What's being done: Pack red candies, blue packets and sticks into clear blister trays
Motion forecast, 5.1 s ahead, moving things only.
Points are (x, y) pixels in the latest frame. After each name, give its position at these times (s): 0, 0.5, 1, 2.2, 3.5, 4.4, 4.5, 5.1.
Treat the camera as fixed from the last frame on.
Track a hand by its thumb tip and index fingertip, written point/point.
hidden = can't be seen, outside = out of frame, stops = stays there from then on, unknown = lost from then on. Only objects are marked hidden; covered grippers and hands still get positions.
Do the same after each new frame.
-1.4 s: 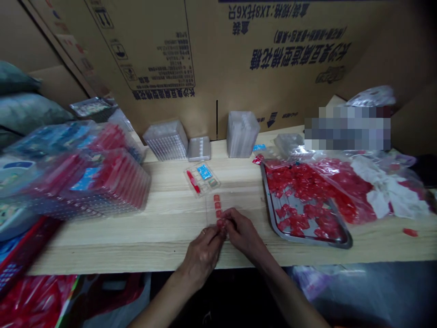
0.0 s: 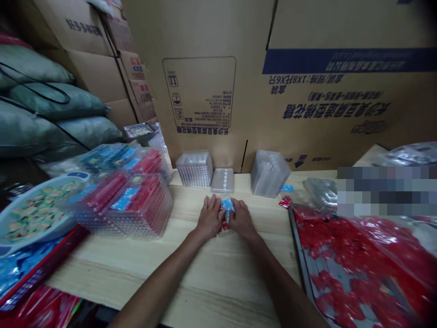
clear blister tray with red candies: (225, 219) (219, 243) (150, 210) (112, 203) (100, 203) stops
blister tray with blue packet and red stick: (225, 210) (221, 233) (168, 201) (118, 202) (101, 204) stops
left hand: (223, 208)/(223, 201) (218, 237)/(211, 218) (61, 250)/(76, 234) (63, 201)/(75, 208) (109, 197)/(119, 184) (101, 194)/(111, 184) (91, 188)/(104, 177) (110, 194)/(120, 183)
right hand: (232, 213)/(230, 201) (223, 226)/(223, 217) (169, 199)/(177, 178) (131, 190)/(136, 186) (113, 196)/(123, 184) (146, 202)/(138, 211) (153, 193)/(154, 194) (109, 204)/(119, 187)

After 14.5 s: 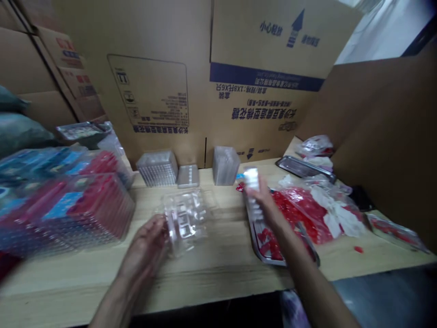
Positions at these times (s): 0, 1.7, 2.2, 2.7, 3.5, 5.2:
clear blister tray: (186, 205) (163, 209) (159, 209) stops
clear blister tray: (184, 224) (191, 206) stops
clear blister tray: (253, 193) hidden (199, 236) (187, 249) (218, 245) hidden
left hand: (173, 220)/(173, 218) (182, 224)/(182, 208) (197, 235)/(201, 237) (180, 238)/(186, 235) (174, 239)/(170, 248) unknown

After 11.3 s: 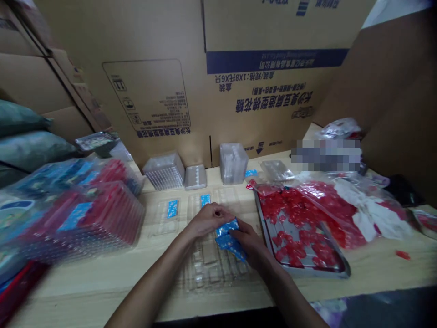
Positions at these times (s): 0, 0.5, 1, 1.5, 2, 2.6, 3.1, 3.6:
bunch of blue packets: (230, 239) (254, 232) (229, 220) hidden hidden hidden hidden hidden
small blue packet: hidden hidden hidden (199, 223) (211, 249) (205, 250) stops
small blue packet: hidden hidden hidden (227, 228) (243, 238) stops
left hand: (227, 216)/(226, 217) (228, 190)/(231, 186) (226, 207)/(223, 199) (200, 220)/(199, 212) (209, 261)/(212, 252) (182, 224)/(180, 213) (181, 216)/(177, 207) (180, 225)/(178, 211)
right hand: (229, 233)/(229, 230) (257, 227)/(253, 216) (237, 226)/(235, 209) (231, 230)/(229, 212) (256, 236)/(249, 220) (239, 216)/(230, 207) (228, 210)/(230, 211) (279, 209)/(271, 199)

